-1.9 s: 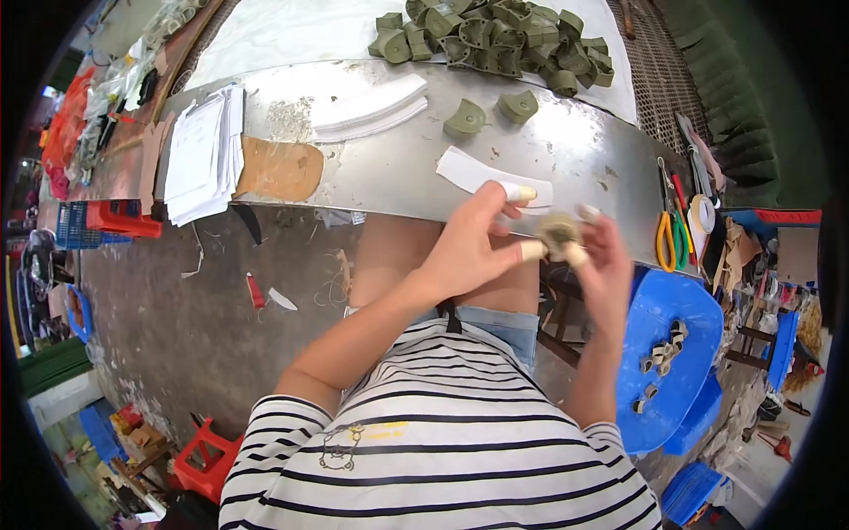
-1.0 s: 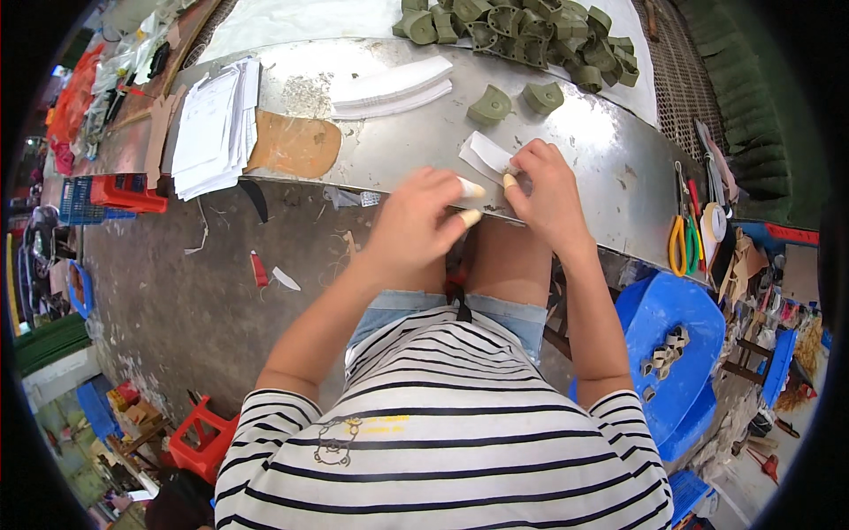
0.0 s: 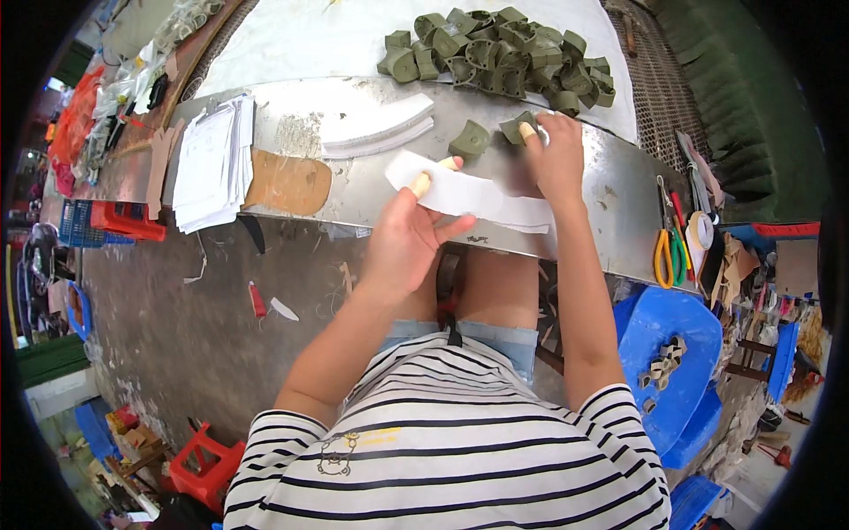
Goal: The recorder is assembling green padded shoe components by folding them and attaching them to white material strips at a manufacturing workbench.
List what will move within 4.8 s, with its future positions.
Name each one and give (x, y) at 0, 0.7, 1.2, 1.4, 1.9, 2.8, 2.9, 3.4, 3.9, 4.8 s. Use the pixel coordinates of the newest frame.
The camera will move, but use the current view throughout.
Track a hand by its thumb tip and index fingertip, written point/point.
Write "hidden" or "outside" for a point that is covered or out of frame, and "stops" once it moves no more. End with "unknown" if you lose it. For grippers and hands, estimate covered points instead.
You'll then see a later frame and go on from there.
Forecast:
green plastic heel block: (517, 127) (526, 246) (527, 238) (536, 222) (533, 210) (522, 215) (508, 210) (496, 189) (515, 200) (505, 205)
white-backed gold glitter strip: (446, 188) (475, 200) (474, 200) (497, 193) (506, 197) (500, 203) (487, 207) (475, 199) (511, 176) (521, 194)
left hand: (419, 176)/(447, 162) (470, 200)/(512, 188) (466, 205)/(508, 189) (451, 194)/(475, 168) (495, 221)/(496, 183) (503, 220)/(514, 185) (496, 223)/(510, 181) (503, 217)/(478, 154) (503, 193)/(500, 160) (502, 240)/(506, 165)
right hand: (529, 132)/(543, 118) (523, 261)/(556, 235) (520, 251)/(551, 224) (534, 245)/(562, 218) (535, 238)/(563, 212) (523, 243)/(575, 190) (552, 224)/(577, 173) (537, 231)/(537, 223) (536, 229)/(549, 186) (535, 233)/(544, 216)

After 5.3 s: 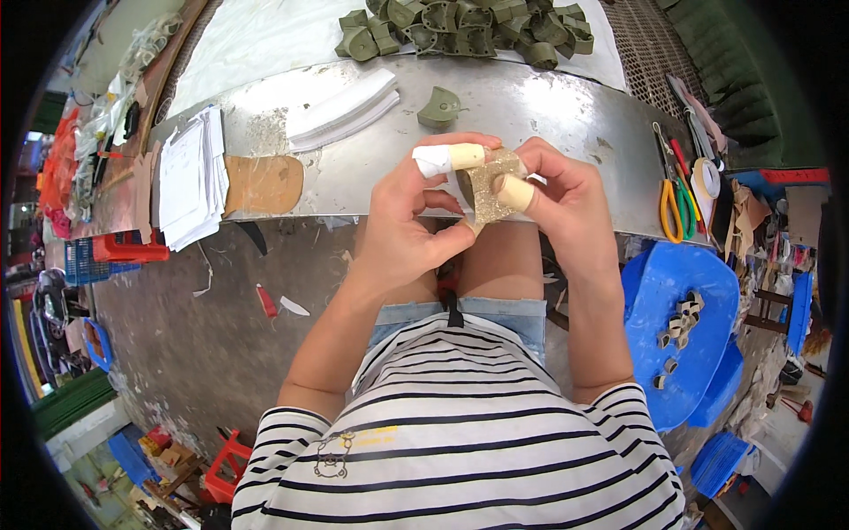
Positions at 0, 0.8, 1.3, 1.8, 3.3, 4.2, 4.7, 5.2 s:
green plastic heel block: (491, 188) (485, 179) (488, 178) (479, 187) (486, 159) (481, 193) (475, 185) (475, 175)
white-backed gold glitter strip: (497, 185) (451, 185) (456, 176) (454, 181) (471, 169) (459, 206) (453, 191) (452, 176)
left hand: (475, 220)/(481, 144) (436, 183)/(476, 135) (447, 193)/(467, 131) (447, 202)/(455, 136) (430, 151)/(479, 138) (435, 177)/(485, 170) (431, 168)/(477, 168) (430, 162)/(471, 153)
right hand: (498, 188)/(502, 186) (497, 202)/(512, 139) (488, 188)/(486, 137) (512, 162)/(481, 136) (473, 211)/(495, 111) (475, 224)/(487, 154) (499, 177)/(483, 150) (482, 191)/(477, 142)

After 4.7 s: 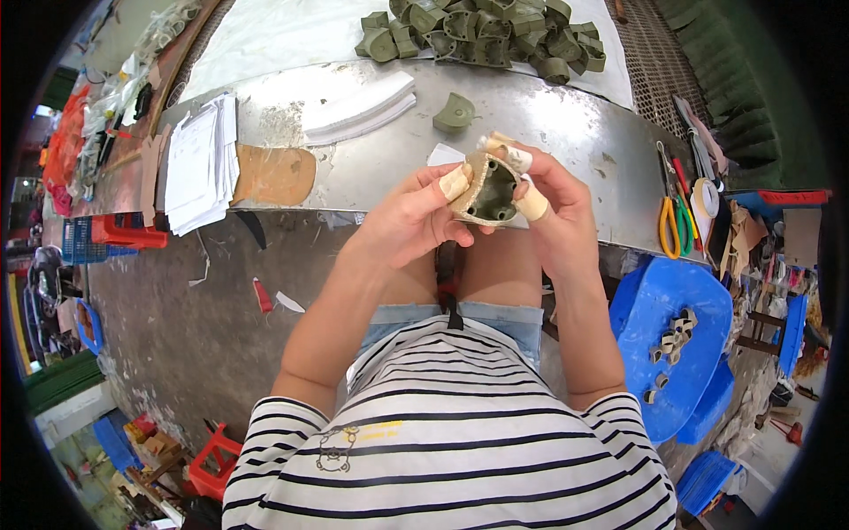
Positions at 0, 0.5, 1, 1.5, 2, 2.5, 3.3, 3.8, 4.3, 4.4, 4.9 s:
green plastic heel block: (488, 189) (476, 176) (480, 177) (442, 153) (436, 167) (453, 157) (524, 220) (476, 197) (464, 188) (472, 184) (564, 236)
white-backed gold glitter strip: (467, 193) (467, 178) (494, 182) (502, 177) (478, 164) (502, 185) (491, 216) (494, 196) (492, 196) (492, 195) (571, 230)
left hand: (447, 169)/(491, 174) (447, 164)/(485, 159) (480, 181)/(487, 154) (497, 182)/(484, 132) (493, 187)/(483, 129) (487, 174)/(486, 127) (482, 251)/(503, 180) (485, 227)/(495, 160) (500, 219)/(482, 156) (500, 217)/(478, 157) (534, 247)/(535, 213)
right hand: (513, 183)/(499, 156) (496, 195)/(494, 148) (508, 180)/(508, 139) (507, 182)/(518, 134) (511, 179)/(517, 135) (524, 173)/(522, 142) (525, 178)/(496, 182) (534, 166)/(503, 162) (529, 175)/(505, 154) (524, 177)/(503, 149) (581, 250)/(600, 216)

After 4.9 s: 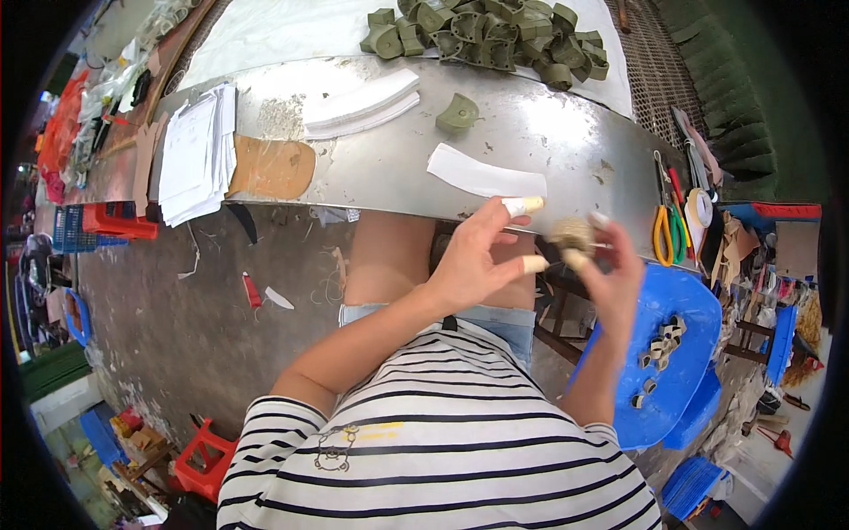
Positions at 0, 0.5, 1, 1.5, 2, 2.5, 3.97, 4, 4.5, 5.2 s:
green plastic heel block: (570, 240) (618, 283) (655, 323) stops
green plastic heel block: (458, 114) (458, 114) (458, 114) (458, 114) (458, 114) (458, 114) (458, 114) (458, 114) (566, 115) (516, 204)
white-backed gold glitter strip: (487, 176) (487, 176) (465, 167) (465, 164) (553, 144) (497, 154) (363, 126) (370, 122) (423, 137) (458, 157)
left hand: (535, 250)/(538, 216) (497, 260)/(504, 241) (454, 225)/(465, 202) (459, 221)/(467, 198) (461, 212)/(472, 193) (506, 209)/(494, 191) (346, 123)/(378, 104) (338, 122)/(369, 101) (408, 148)/(424, 124) (461, 171)/(504, 159)
right hand: (579, 255)/(599, 222) (543, 218)/(548, 205) (496, 182)/(493, 174) (490, 183)/(494, 168) (570, 139)/(565, 135) (532, 138)/(540, 126) (545, 164)/(565, 136) (535, 150)/(550, 125) (563, 136)/(578, 106) (522, 224)/(553, 191)

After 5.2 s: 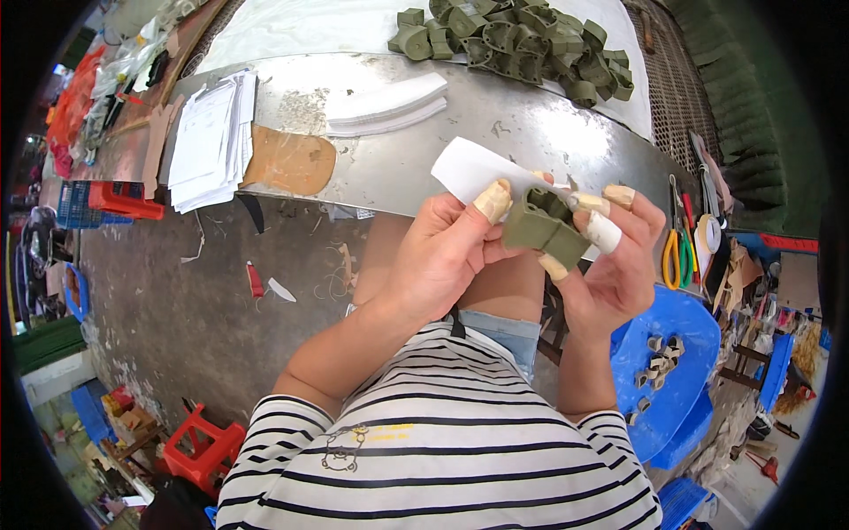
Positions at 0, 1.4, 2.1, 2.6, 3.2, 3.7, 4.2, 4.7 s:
green plastic heel block: (545, 228) (569, 204) (521, 179) (541, 184) (534, 198) (539, 209) (541, 208) (531, 205)
white-backed gold glitter strip: (488, 174) (536, 186) (483, 189) (514, 157) (539, 180) (537, 205) (539, 201) (494, 203)
left hand: (490, 187)/(531, 178) (535, 228)/(540, 171) (512, 209)/(494, 142) (521, 178)/(507, 124) (517, 229)/(528, 151) (509, 228)/(532, 162) (511, 233)/(535, 169) (482, 189)/(516, 167)
right hand: (543, 243)/(577, 215) (545, 229)/(586, 189) (559, 217)/(557, 206) (568, 226)/(580, 196) (546, 229)/(563, 206) (550, 214)/(560, 200) (530, 213)/(539, 206) (535, 225)/(557, 199)

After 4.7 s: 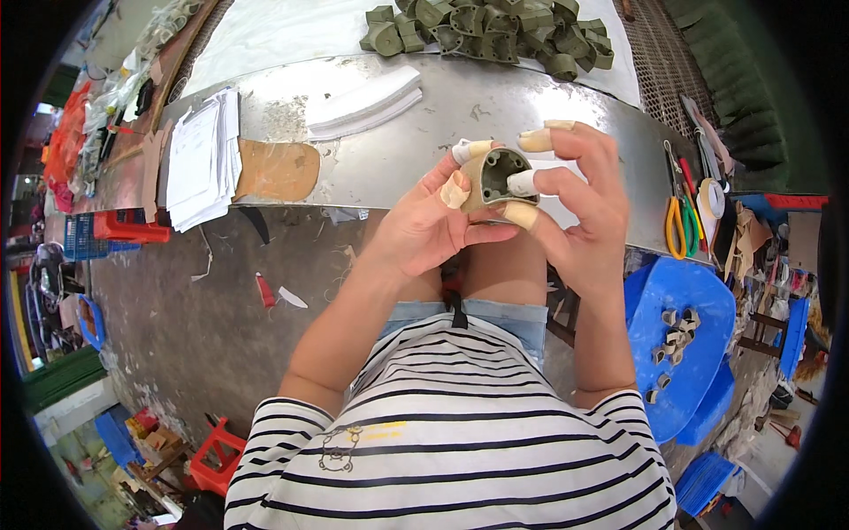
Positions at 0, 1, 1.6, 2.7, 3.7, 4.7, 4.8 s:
green plastic heel block: (501, 182) (505, 186) (506, 180) (501, 195) (499, 183) (500, 154) (500, 149)
white-backed gold glitter strip: (472, 185) (471, 183) (476, 174) (480, 199) (486, 181) (510, 176) (500, 172)
left hand: (457, 173)/(493, 147) (466, 200)/(483, 143) (476, 196)/(474, 132) (463, 170)/(505, 186) (477, 172)/(498, 164) (490, 164)/(484, 119) (479, 157)/(479, 114)
right hand: (516, 203)/(534, 173) (534, 172)/(512, 139) (508, 183)/(516, 126) (528, 178)/(509, 152) (497, 185)/(501, 149) (523, 163)/(518, 135) (525, 160)/(519, 135)

